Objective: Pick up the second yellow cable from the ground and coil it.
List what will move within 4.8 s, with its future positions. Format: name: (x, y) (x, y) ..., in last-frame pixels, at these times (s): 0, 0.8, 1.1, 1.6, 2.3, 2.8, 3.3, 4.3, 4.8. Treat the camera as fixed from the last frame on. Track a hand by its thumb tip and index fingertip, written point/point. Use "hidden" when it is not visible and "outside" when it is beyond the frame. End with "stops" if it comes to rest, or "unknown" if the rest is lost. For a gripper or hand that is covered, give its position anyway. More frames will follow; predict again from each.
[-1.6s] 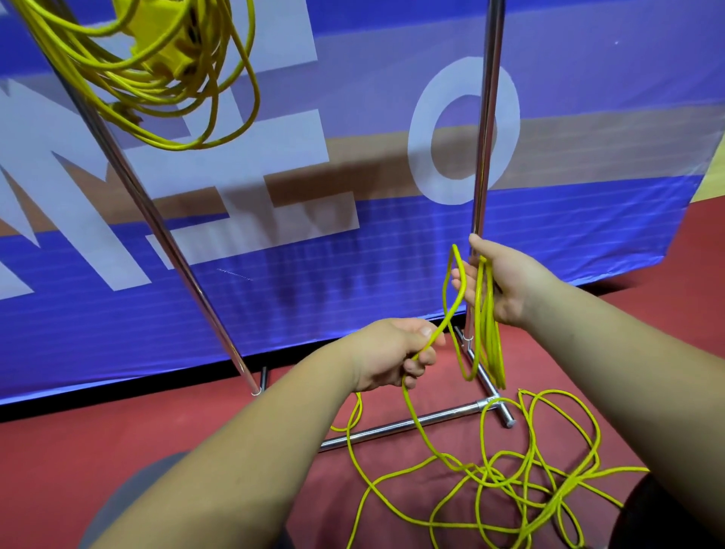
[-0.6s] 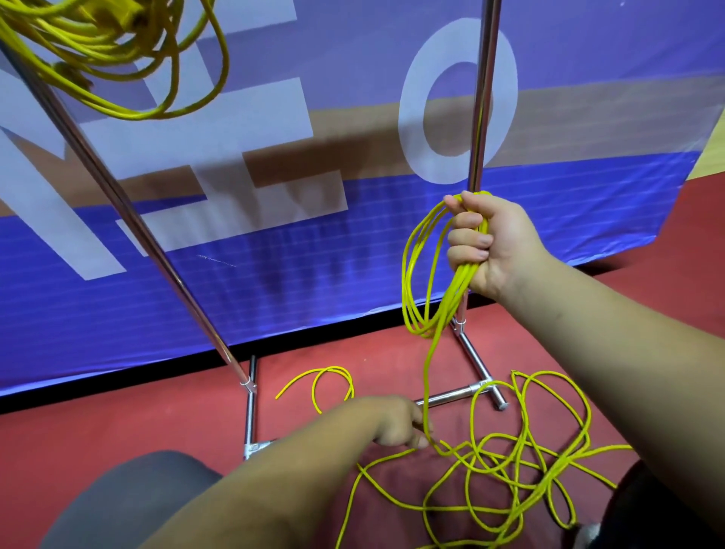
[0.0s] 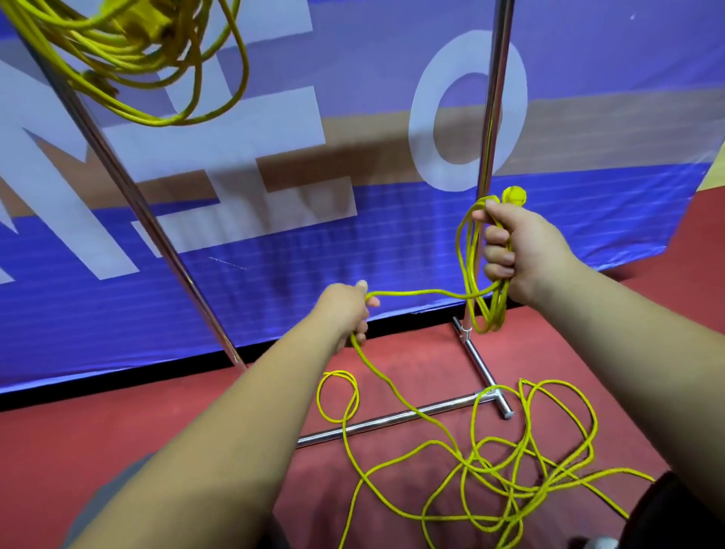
yellow cable with plug: (494, 300) (470, 320) (470, 328) (472, 338) (465, 357) (458, 337) (461, 267) (472, 292) (477, 344)
left hand: (359, 283)/(377, 305) (311, 231)/(331, 271) (323, 282)/(328, 257) (351, 295)/(373, 246) (403, 309)/(411, 282) (384, 252)/(392, 248) (410, 244)/(389, 226) (375, 226)/(365, 221) (397, 264)/(383, 288)
right hand: (488, 202)/(478, 216) (452, 248)/(465, 251) (443, 258)/(451, 262) (433, 280)/(432, 282) (410, 289)/(412, 303) (405, 256)/(404, 273) (427, 131)/(417, 145) (404, 143)/(387, 166) (421, 238)/(431, 257)

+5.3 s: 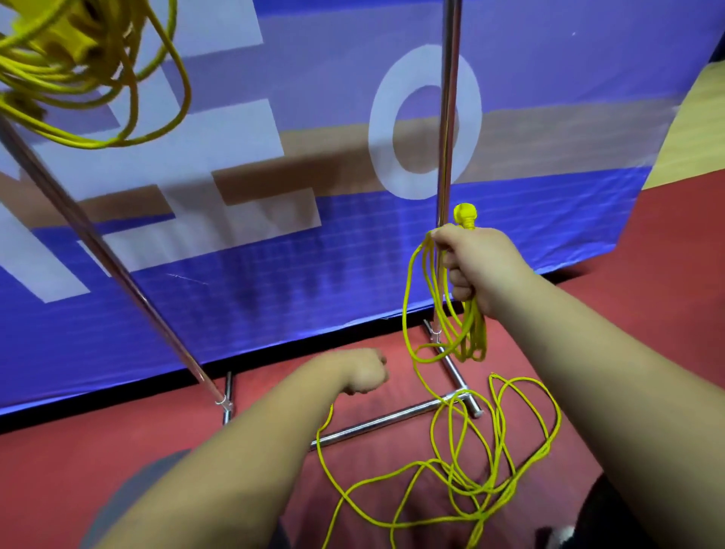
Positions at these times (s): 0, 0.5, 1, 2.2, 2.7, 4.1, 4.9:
yellow cable with plug: (467, 328) (483, 327) (503, 314) (401, 378) (434, 347) (455, 334) (466, 341)
left hand: (383, 371)/(378, 364) (408, 396)/(407, 385) (395, 328)/(400, 335) (341, 272)/(342, 290) (403, 431)/(393, 413) (375, 433)/(371, 437) (341, 317)/(342, 333)
right hand: (434, 237)/(448, 244) (460, 210)/(463, 223) (454, 246)/(469, 262) (367, 288)/(365, 313) (413, 232)/(424, 261) (421, 238)/(410, 255) (413, 261)/(437, 270)

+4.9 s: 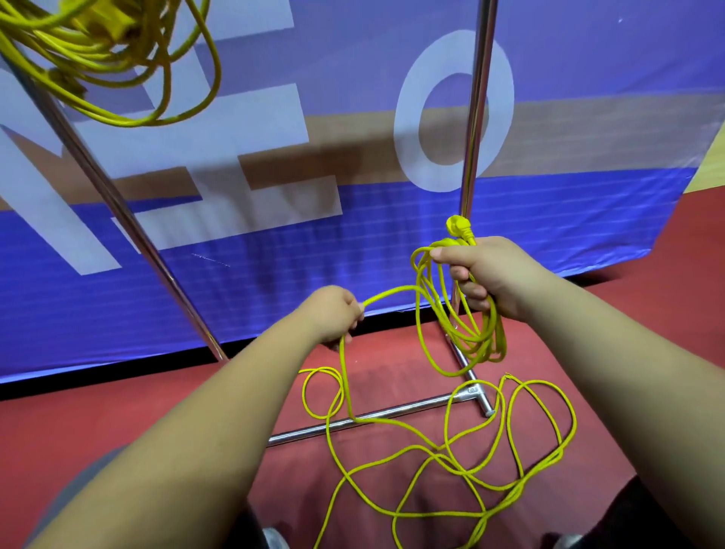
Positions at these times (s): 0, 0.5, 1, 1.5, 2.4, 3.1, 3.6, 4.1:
yellow cable with plug: (481, 337) (481, 345) (461, 337) (447, 363) (463, 368) (451, 357) (451, 347) (461, 343)
left hand: (356, 306)/(357, 321) (347, 261)/(356, 272) (364, 280)/(385, 271) (358, 282)/(374, 273) (392, 308)/(374, 283) (389, 282)/(384, 277) (351, 238)/(351, 238) (335, 264)/(337, 255)
right hand: (432, 253)/(456, 263) (438, 264)/(452, 276) (436, 283)/(443, 289) (400, 284)/(405, 306) (400, 274)/(415, 295) (399, 262)/(412, 295) (401, 268)/(399, 286) (411, 264)/(422, 282)

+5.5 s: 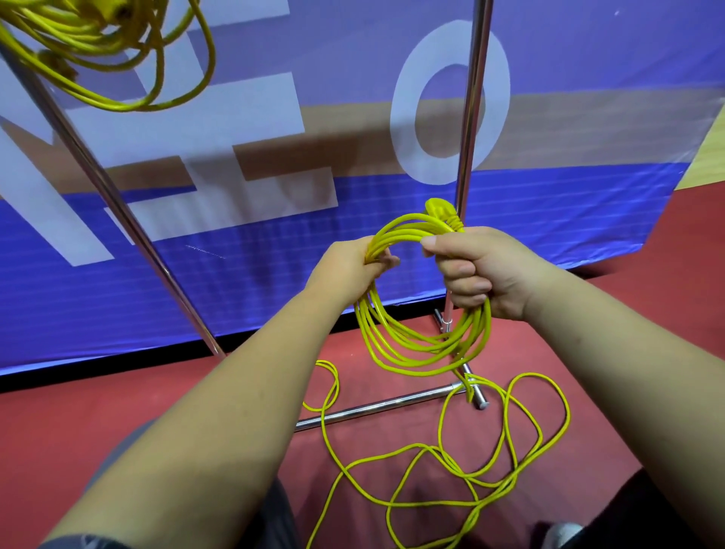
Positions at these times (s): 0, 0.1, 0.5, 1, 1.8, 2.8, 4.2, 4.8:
yellow cable with plug: (467, 334) (469, 329) (489, 315) (494, 313) (473, 299) (418, 324) (435, 338) (439, 339)
left hand: (395, 260)/(387, 260) (406, 266)/(385, 257) (401, 370)/(384, 361) (476, 425)/(479, 419) (335, 236)/(335, 247) (364, 248)/(364, 269) (416, 371)/(406, 363) (408, 270)/(403, 291)
right hand: (425, 243)/(429, 255) (426, 235)/(430, 249) (467, 218)/(479, 228) (481, 211)/(493, 217) (448, 222)/(462, 243) (386, 275)/(387, 270) (408, 257)/(407, 265) (407, 264)/(402, 277)

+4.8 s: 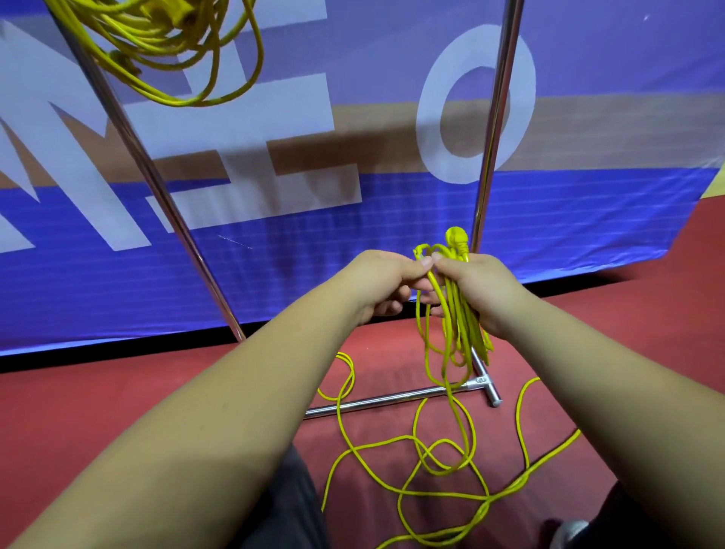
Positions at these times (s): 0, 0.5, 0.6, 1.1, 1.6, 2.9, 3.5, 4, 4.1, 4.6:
yellow cable with plug: (459, 328) (458, 345) (462, 343) (470, 340) (481, 330) (481, 280) (491, 284) (473, 307) (472, 312) (472, 326)
left hand: (432, 261)/(426, 281) (399, 252)/(413, 239) (397, 281)/(419, 242) (427, 259)/(417, 255) (427, 241)/(416, 250) (414, 459)/(427, 459) (383, 300)/(383, 313) (338, 228)/(345, 236) (324, 233)/(336, 241) (340, 248)/(349, 246)
right hand: (430, 256)/(424, 269) (420, 243)/(424, 272) (417, 238)/(422, 268) (420, 234)/(437, 269) (438, 238)/(440, 247) (522, 175)/(529, 184) (478, 197)/(493, 210) (441, 237)/(455, 245) (444, 240)/(458, 249) (448, 255)/(461, 267)

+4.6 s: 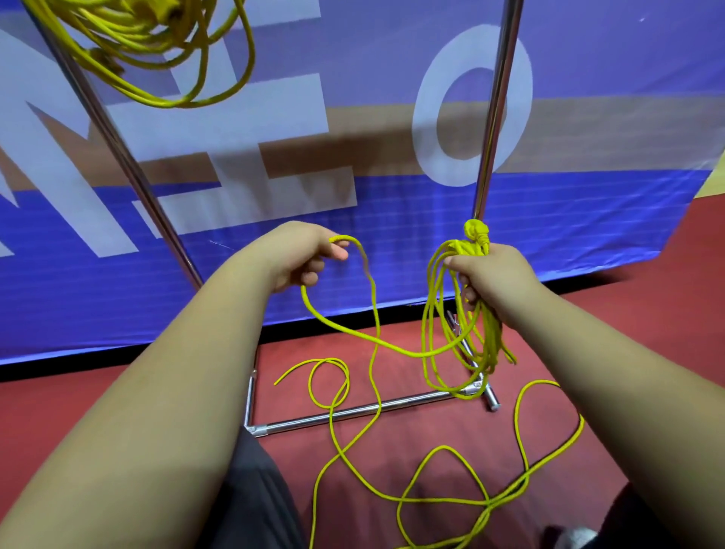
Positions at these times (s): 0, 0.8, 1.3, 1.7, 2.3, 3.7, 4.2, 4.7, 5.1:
yellow cable with plug: (473, 334) (453, 355) (456, 358) (456, 349) (455, 313) (488, 295) (498, 296) (443, 334) (439, 338)
left hand: (337, 254)/(346, 252) (376, 248)/(387, 253) (394, 299)/(391, 261) (382, 306)/(350, 294) (477, 354)/(466, 354) (374, 420)/(387, 429) (378, 286)/(376, 298) (370, 242)/(379, 247) (354, 248)/(359, 255)
right hand: (447, 261)/(462, 273) (409, 255)/(410, 282) (399, 275)/(413, 286) (406, 276)/(416, 288) (436, 244)/(434, 246) (512, 194)/(517, 200) (476, 225)/(498, 229) (419, 284)/(415, 283) (409, 290)/(404, 290)

